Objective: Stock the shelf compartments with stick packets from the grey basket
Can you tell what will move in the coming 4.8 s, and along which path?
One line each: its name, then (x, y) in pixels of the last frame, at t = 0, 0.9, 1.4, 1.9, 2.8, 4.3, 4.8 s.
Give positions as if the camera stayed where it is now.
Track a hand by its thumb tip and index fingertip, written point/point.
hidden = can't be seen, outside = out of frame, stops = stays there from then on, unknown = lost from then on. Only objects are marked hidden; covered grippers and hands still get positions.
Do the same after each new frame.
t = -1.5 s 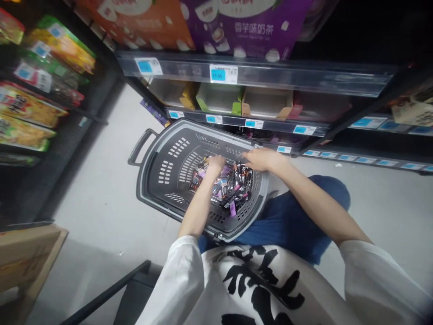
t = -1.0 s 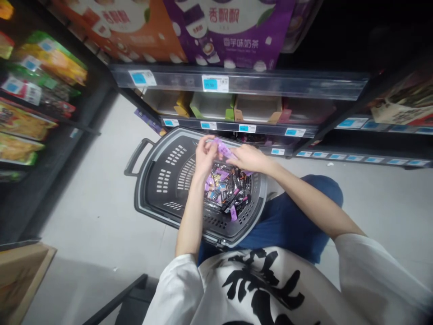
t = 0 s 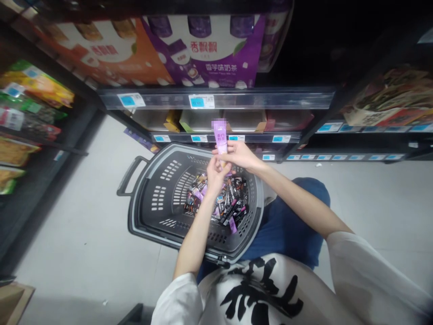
left hand: (233, 163)/(225, 157) (228, 159)/(225, 155) (226, 158)/(222, 153) (227, 158)/(224, 152) (218, 156)/(221, 153) (221, 158)/(215, 154) (218, 160)/(215, 155)
right hand: (215, 158)/(215, 152) (217, 151)/(218, 148) (215, 159)/(216, 151) (214, 153)/(216, 148) (216, 153)/(224, 140) (217, 152)/(221, 143) (223, 166)/(236, 171)

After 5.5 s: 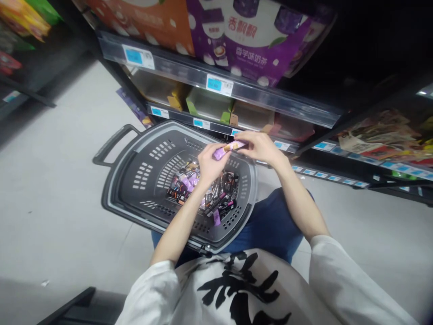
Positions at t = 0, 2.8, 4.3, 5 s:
left hand: (230, 151)/(227, 147) (239, 174)/(244, 177) unknown
right hand: (240, 148)/(235, 140) (258, 152)/(256, 151) (233, 170)/(229, 162) (227, 143)/(232, 135)

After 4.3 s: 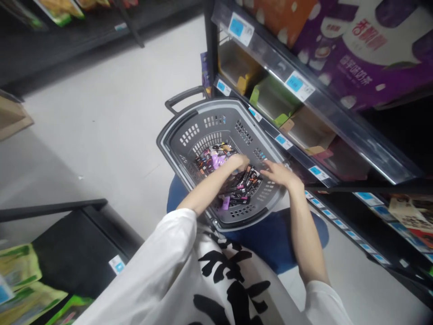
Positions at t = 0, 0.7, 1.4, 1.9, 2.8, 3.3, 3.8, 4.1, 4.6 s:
black and blue stick packet: hidden (263, 149) (274, 154) (276, 155) (271, 152) (273, 152) (268, 150) (270, 149) (269, 146)
right hand: (261, 172)/(260, 163) (275, 144)/(281, 139) (289, 134)/(279, 140) (290, 133)/(279, 140) (283, 135)/(271, 146) (279, 137)/(274, 151) (276, 137)/(272, 154) stops

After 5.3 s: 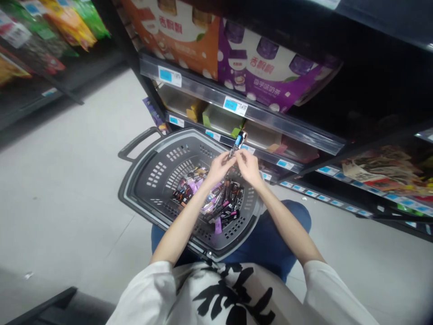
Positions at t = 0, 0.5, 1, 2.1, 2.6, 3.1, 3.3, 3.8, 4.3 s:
black and blue stick packet: (235, 150) (235, 152) (235, 150) (224, 162) (215, 176) (217, 173) (213, 173) (238, 154) (216, 142)
left hand: (237, 158)/(236, 154) (235, 156)/(238, 153) (237, 159)/(232, 151) (225, 157)/(221, 155) unknown
right hand: (236, 152)/(234, 158) (235, 150)/(238, 156) (236, 149)/(237, 156) (229, 166)/(223, 163) (222, 178)/(217, 179) (222, 177)/(214, 175) (215, 179)/(210, 179) (239, 158)/(240, 157) (220, 148)/(219, 149)

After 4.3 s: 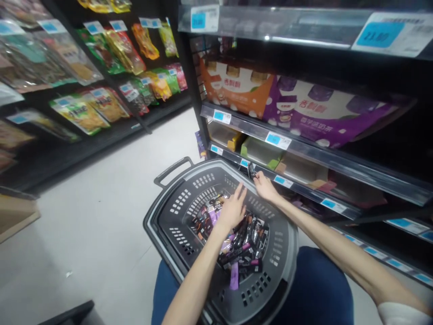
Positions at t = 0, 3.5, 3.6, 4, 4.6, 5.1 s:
black and blue stick packet: hidden hidden hidden (203, 202) (212, 175) (212, 177)
left hand: (245, 206)/(249, 188) (214, 230)/(217, 224) unknown
right hand: (255, 178)/(254, 179) (216, 195)/(216, 188) (216, 190)/(215, 183) (217, 183)/(221, 173) (213, 182)/(216, 179) (212, 185)/(218, 183)

